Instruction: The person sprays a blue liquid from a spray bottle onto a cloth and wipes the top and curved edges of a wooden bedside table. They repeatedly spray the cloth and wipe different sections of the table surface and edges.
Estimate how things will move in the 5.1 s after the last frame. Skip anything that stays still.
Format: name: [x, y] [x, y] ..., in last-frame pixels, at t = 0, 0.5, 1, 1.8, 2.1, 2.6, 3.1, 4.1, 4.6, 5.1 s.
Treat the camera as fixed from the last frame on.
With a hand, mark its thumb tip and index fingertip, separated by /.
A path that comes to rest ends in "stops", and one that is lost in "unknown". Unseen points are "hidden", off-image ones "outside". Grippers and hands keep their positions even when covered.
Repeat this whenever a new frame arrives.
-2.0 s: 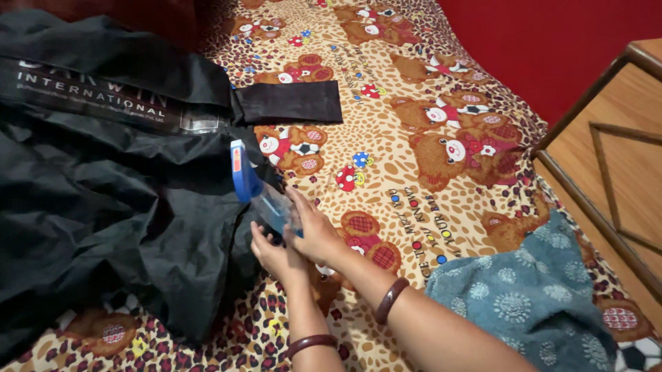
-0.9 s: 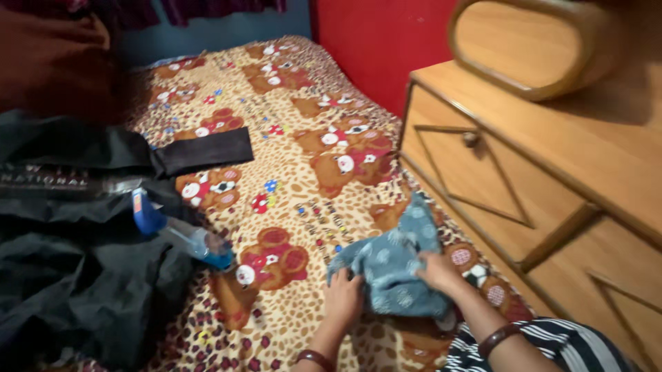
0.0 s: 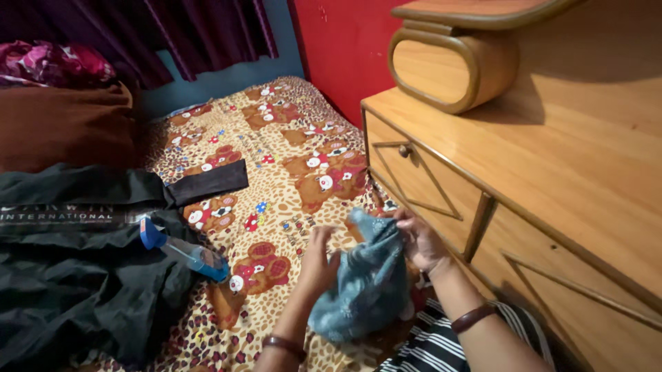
blue patterned cloth: [366, 279] [417, 277] [425, 256] [602, 228] outside outside [580, 86] [418, 91] [455, 110] [464, 122]
left hand: [336, 254]/[333, 231] [351, 176]/[354, 177] [398, 156]/[397, 159] [521, 92]/[518, 65] [596, 79]/[626, 49] [470, 117]/[470, 92] [444, 123]/[426, 102] [420, 140]/[407, 120] [403, 142]/[399, 122] [417, 138]/[418, 113]
right hand: [402, 224]/[398, 222] [447, 200]/[445, 201] [441, 185]/[447, 186] [557, 103]/[581, 48] outside outside [494, 48]/[495, 31] [399, 25]/[402, 26] [417, 94]/[418, 96] [460, 95]/[469, 66]

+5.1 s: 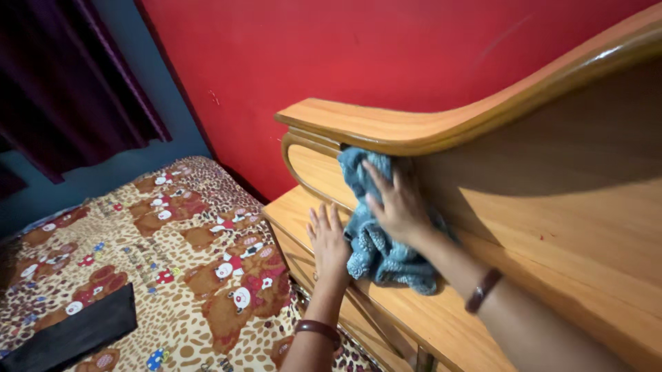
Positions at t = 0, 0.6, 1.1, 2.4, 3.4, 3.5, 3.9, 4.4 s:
blue patterned cloth: [381, 236] [400, 247] [514, 246] [437, 320] outside [478, 363] [454, 318] [456, 305]
left hand: [334, 232]/[329, 204] [341, 240]/[329, 214] [382, 244]/[362, 216] [383, 250]/[370, 220] [381, 258]/[372, 229] [378, 260]/[369, 230] [374, 263]/[363, 226] [342, 236]/[328, 213]
right hand: [369, 192]/[370, 159] [428, 193]/[439, 178] [517, 162]/[531, 131] [406, 251]/[409, 230] [426, 285]/[425, 261] [412, 255]/[409, 231] [398, 227]/[388, 214] [425, 200]/[418, 174]

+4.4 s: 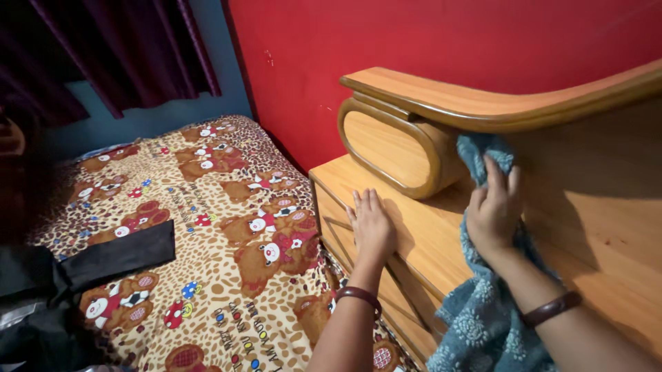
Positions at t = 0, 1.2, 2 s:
blue patterned cloth: [490, 295] [386, 217] [448, 295]
left hand: [381, 213]/[371, 189] [356, 187]/[343, 171] [340, 260]/[317, 244]
right hand: [476, 188]/[474, 161] [336, 149]/[334, 136] [392, 229]/[375, 206]

